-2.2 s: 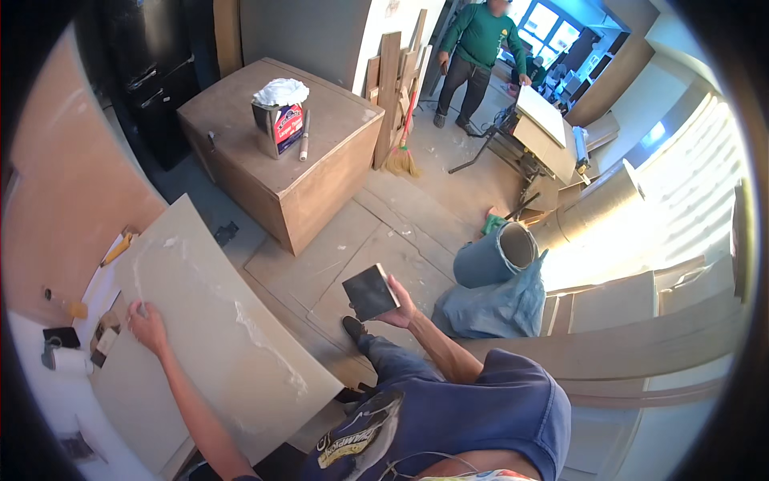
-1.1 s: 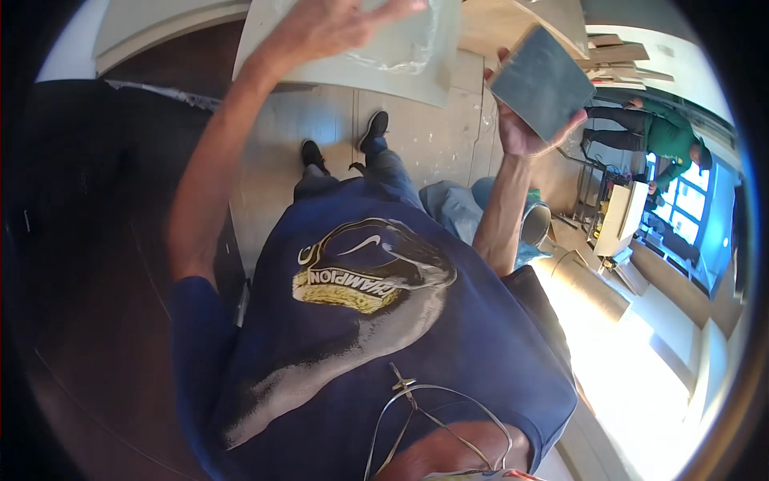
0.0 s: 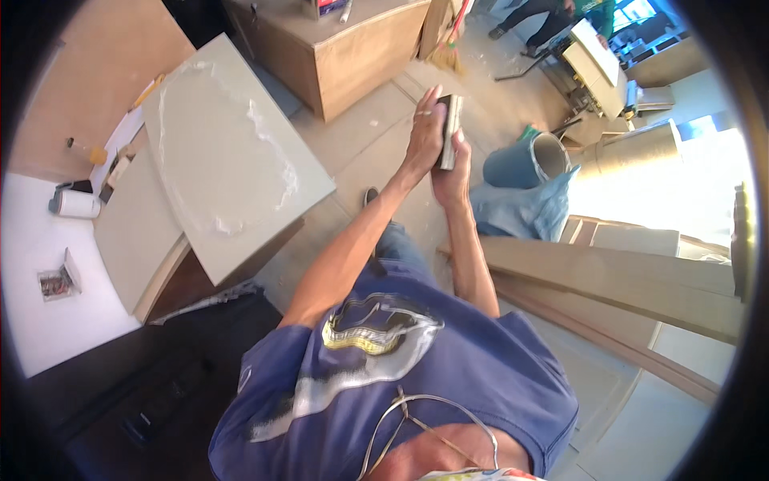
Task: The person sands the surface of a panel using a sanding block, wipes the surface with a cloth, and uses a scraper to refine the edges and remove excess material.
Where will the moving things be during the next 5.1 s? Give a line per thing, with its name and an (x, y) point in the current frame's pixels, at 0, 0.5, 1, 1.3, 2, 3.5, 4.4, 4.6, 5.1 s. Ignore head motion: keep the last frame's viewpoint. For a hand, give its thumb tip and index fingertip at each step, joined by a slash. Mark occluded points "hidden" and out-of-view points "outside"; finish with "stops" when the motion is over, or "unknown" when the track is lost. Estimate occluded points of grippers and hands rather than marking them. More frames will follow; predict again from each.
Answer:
dark square sanding block: (448, 131) (354, 168) (306, 140) (309, 140) (327, 166) (288, 106) (241, 51) (250, 66) (236, 46)
left hand: (437, 107)/(439, 91) (244, 78)/(234, 68) (178, 129)/(163, 129) (175, 127)/(160, 127) (175, 130)/(160, 129) (179, 131)/(165, 129) stops
right hand: (462, 132)/(440, 113) (343, 185)/(342, 147) (295, 163)/(294, 130) (297, 163)/(297, 131) (315, 191)/(314, 156) (274, 126)/(281, 98) (229, 66)/(236, 45) (236, 81)/(241, 58) (224, 61)/(230, 41)

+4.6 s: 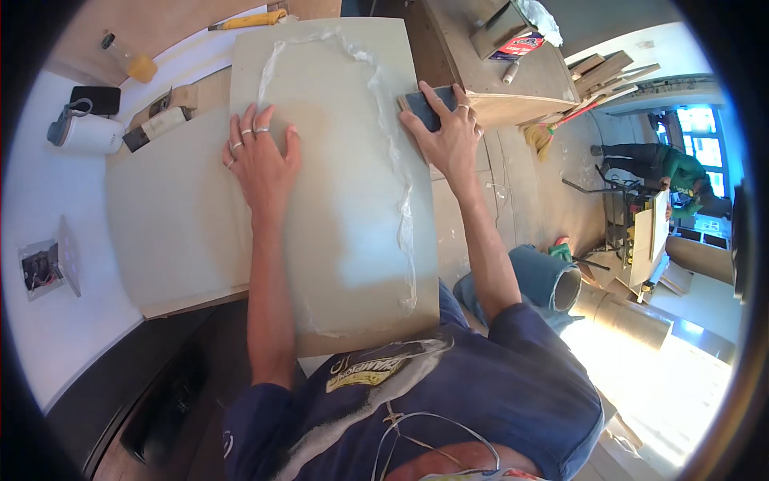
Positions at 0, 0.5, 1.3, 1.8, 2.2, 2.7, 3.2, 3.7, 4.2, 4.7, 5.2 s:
dark square sanding block: (429, 108) (422, 58) (418, 35) (402, 13) (439, 220) (447, 92) (453, 209) (453, 189) (440, 150) (426, 117) (433, 109)
left hand: (289, 129)/(268, 109) (295, 130)/(274, 109) (298, 128)/(277, 107) (289, 131)/(267, 110) (286, 123)/(267, 103) (270, 105)/(257, 86) (408, 141)/(401, 109) (407, 141)/(410, 110) (332, 106)/(319, 80) (326, 107)/(302, 85) (333, 104)/(312, 82)
right hand: (402, 113)/(423, 84) (397, 65)/(418, 41) (393, 39)/(416, 18) (377, 22)/(401, 3) (414, 235)/(433, 202) (434, 92)/(455, 74) (447, 206)/(456, 194) (441, 194)/(446, 175) (420, 175)/(429, 137) (408, 131)/(411, 97) (411, 126)/(419, 93)

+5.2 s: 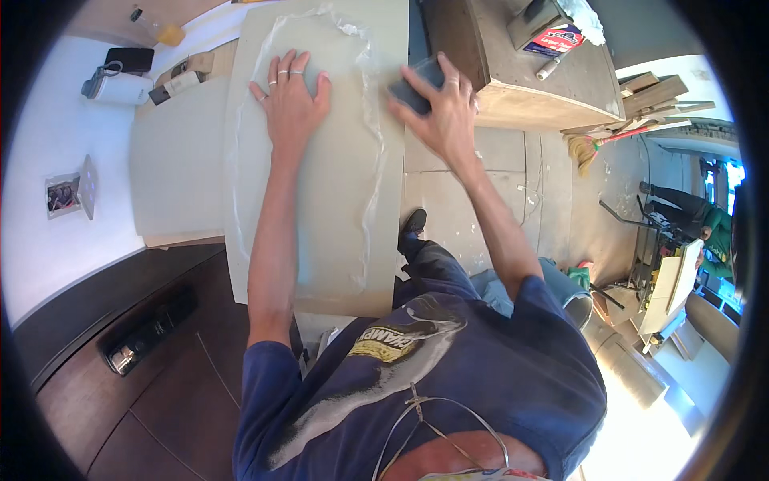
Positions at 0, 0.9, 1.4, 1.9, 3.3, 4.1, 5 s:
dark square sanding block: (419, 88) (410, 83) (408, 46) (412, 172) (416, 187) (405, 223) (501, 79)
left hand: (321, 78)/(304, 57) (318, 81)/(303, 60) (321, 81)/(304, 60) (322, 74)/(304, 53) (335, 65)/(316, 39) (326, 68)/(309, 44) (317, 76)/(302, 52)
right hand: (394, 103)/(406, 70) (384, 106)/(395, 70) (384, 60)/(396, 33) (384, 196)/(396, 157) (385, 199)/(413, 166) (374, 236)/(400, 208) (479, 78)/(508, 66)

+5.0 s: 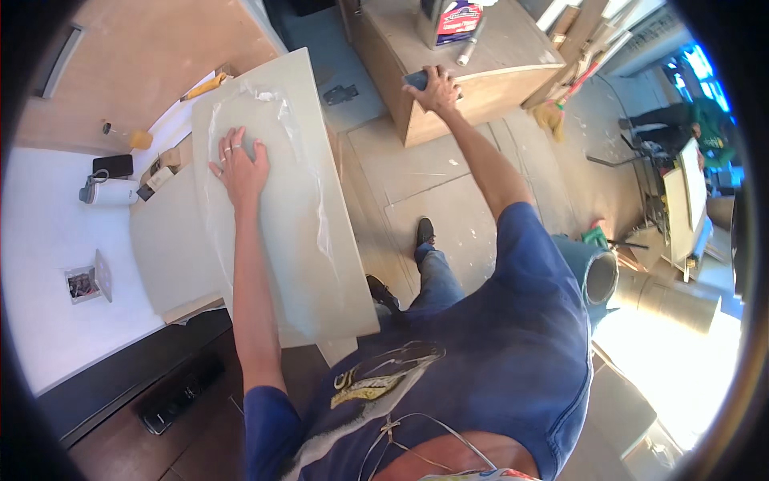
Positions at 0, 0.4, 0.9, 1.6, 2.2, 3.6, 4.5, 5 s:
dark square sanding block: (423, 82) (417, 65) (426, 65) stops
flat metal file with pale handle: (472, 42) (472, 42) (511, 40) (450, 234) (424, 332) (417, 323) (393, 229) (368, 146)
left hand: (258, 143)/(242, 127) (247, 158)/(234, 142) (264, 133)/(254, 117) (254, 138)/(240, 125) (247, 137)/(230, 124) (256, 134)/(237, 122) (251, 140)/(236, 127) (258, 138)/(242, 126)
right hand: (403, 90)/(426, 66) (409, 68)/(420, 48) (503, 45)/(508, 49) (444, 237)/(441, 224) (409, 321)/(398, 311) (398, 311)/(381, 304) (375, 218)/(363, 208) (344, 142)/(329, 132)

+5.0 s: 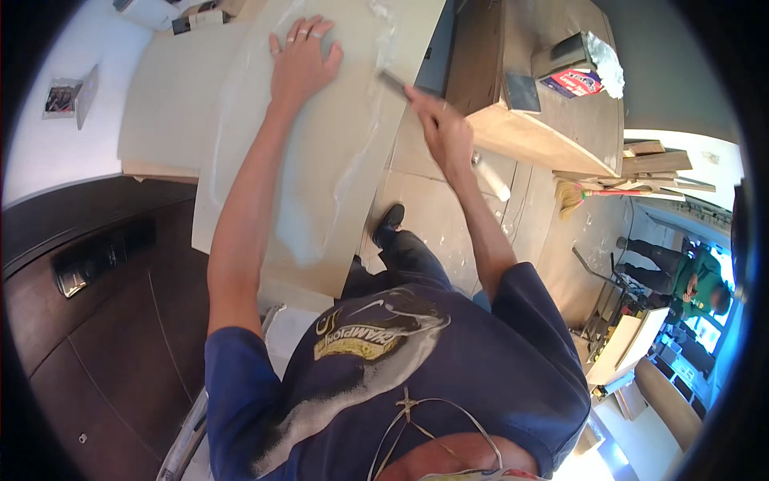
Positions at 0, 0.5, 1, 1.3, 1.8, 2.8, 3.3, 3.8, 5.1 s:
flat metal file with pale handle: (445, 133) (454, 119) (462, 67) (489, 65) (538, 90) stops
left hand: (335, 44)/(328, 22) (328, 50)/(322, 27) (321, 53)/(316, 29) (320, 53)/(318, 30) (321, 51)/(321, 28) (327, 46)/(323, 23) (332, 42)/(325, 18) (337, 40)/(333, 13) (345, 41)/(342, 16)
right hand: (416, 108)/(410, 89) (428, 92)/(419, 79) (435, 34)/(433, 23) (468, 27)/(468, 17) (523, 77)/(520, 61) (418, 5)/(441, 1) (348, 230)/(377, 199) (361, 215)/(373, 215) (382, 203)/(386, 200)

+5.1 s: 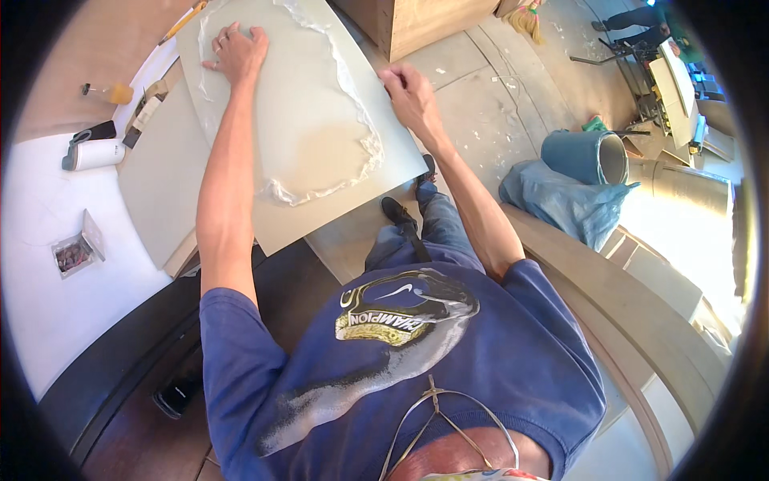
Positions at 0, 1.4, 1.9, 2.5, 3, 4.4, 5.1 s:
dark square sanding block: outside outside outside (423, 56) (430, 139) (416, 99) (393, 53)
left hand: (253, 31)/(235, 25) (251, 38)/(232, 32) (246, 50)/(228, 41) (252, 39)/(226, 33) (251, 36)/(228, 31) (254, 33)/(229, 29) (261, 28)/(239, 26)
right hand: (383, 77)/(386, 80) outside outside (418, 80)/(423, 42) (415, 169)/(434, 125) (398, 130)/(419, 91) (376, 82)/(394, 46)

